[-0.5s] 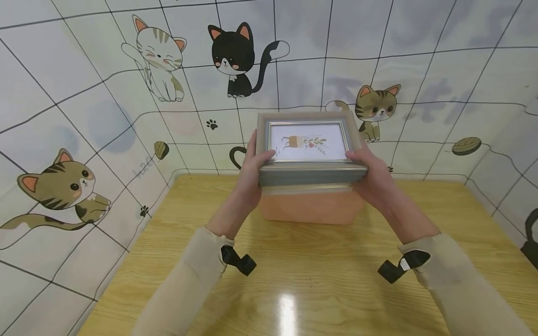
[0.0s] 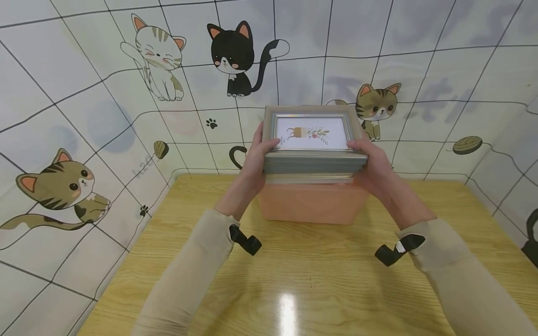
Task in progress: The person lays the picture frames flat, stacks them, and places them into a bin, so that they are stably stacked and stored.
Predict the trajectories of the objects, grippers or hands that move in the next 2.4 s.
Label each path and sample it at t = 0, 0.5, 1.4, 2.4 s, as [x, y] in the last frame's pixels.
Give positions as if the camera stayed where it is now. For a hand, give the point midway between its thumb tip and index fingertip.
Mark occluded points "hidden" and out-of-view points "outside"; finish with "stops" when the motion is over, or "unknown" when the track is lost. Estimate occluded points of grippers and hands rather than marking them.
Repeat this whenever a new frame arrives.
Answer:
stack of gray picture frames: [313, 142] [310, 151] [313, 161] [314, 163]
left hand: [274, 129] [282, 140] [287, 155] [290, 159]
right hand: [352, 131] [345, 141] [334, 157] [333, 157]

